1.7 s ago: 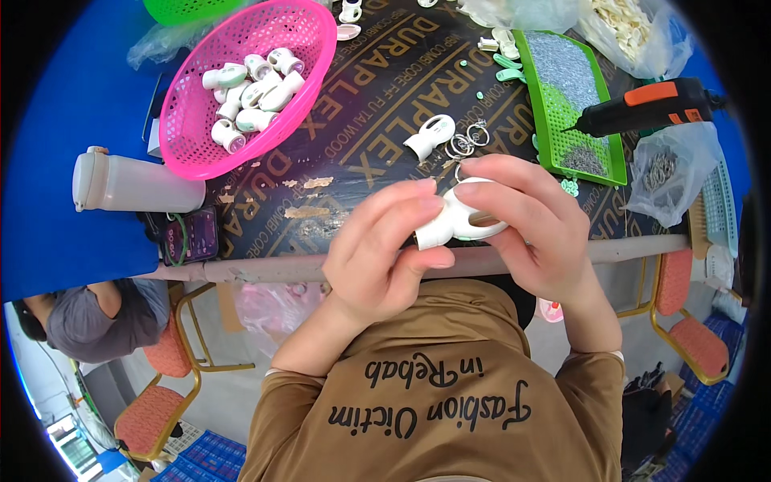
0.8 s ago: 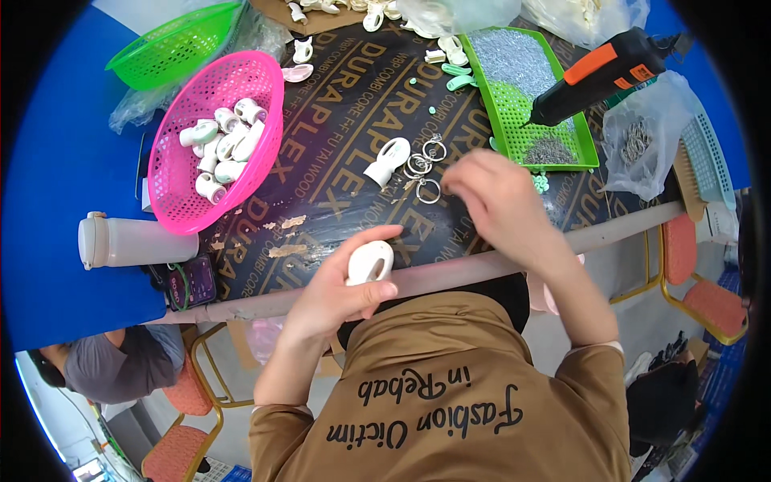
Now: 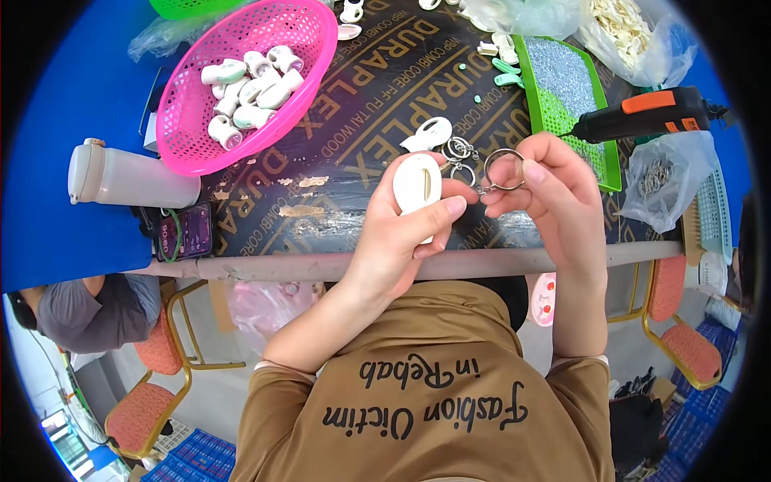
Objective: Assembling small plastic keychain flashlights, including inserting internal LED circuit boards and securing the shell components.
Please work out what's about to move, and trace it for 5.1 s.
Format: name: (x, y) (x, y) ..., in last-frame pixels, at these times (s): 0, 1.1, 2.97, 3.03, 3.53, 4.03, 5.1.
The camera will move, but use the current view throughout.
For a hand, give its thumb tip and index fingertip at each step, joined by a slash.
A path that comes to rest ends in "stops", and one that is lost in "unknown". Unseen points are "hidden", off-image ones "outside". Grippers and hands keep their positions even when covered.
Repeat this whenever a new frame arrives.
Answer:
white plastic flashlight body: (418, 188) (431, 195) (444, 234) (443, 234) (438, 242) (436, 242) (461, 238)
metal key ring with chain: (504, 171) (513, 194) hidden hidden (535, 259) (522, 228) hidden
left hand: (458, 202)/(438, 161) (465, 204)/(455, 172) (447, 260)/(457, 181) (451, 264)/(455, 183) (463, 272)/(447, 170) (465, 279)/(456, 185) (464, 252)/(448, 154)
right hand: (529, 161)/(515, 166) (541, 183)/(526, 185) (500, 242)/(500, 237) (497, 245)/(497, 239) (494, 238)/(499, 242) (484, 241)/(497, 245) (470, 241)/(460, 205)

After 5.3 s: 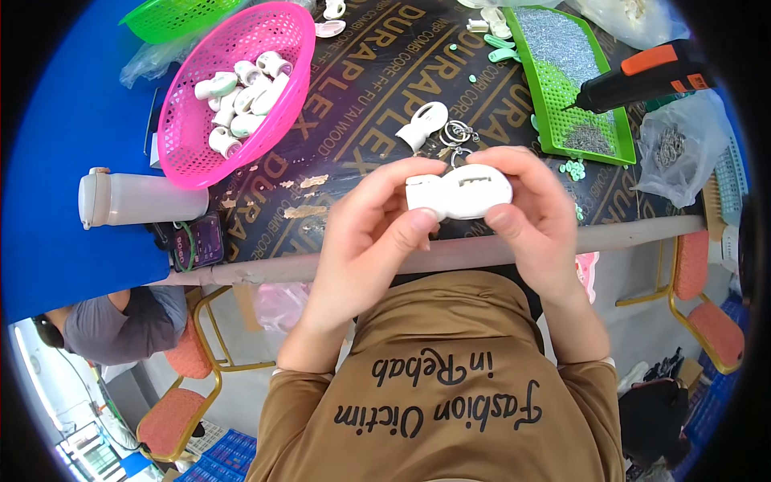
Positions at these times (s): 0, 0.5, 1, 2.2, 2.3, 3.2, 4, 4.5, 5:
white plastic flashlight body: (459, 193) (461, 220) (465, 195) (457, 206) (460, 192) (463, 214) (467, 218) (472, 210) (461, 210)
left hand: (442, 215)/(437, 162) (450, 237)/(437, 195) (449, 221)/(459, 169) (467, 233)/(456, 195) (465, 228)/(460, 195) (467, 241)/(448, 189) (442, 240)/(448, 192) (454, 233)/(456, 176) (448, 219)/(441, 184)
right hand: (481, 210)/(472, 168) (476, 234)/(472, 184) (498, 169)/(466, 167) (494, 217)/(493, 190) (491, 212)/(490, 188) (484, 225)/(486, 187) (487, 224)/(470, 181) (496, 233)/(475, 174) (484, 217)/(474, 180)

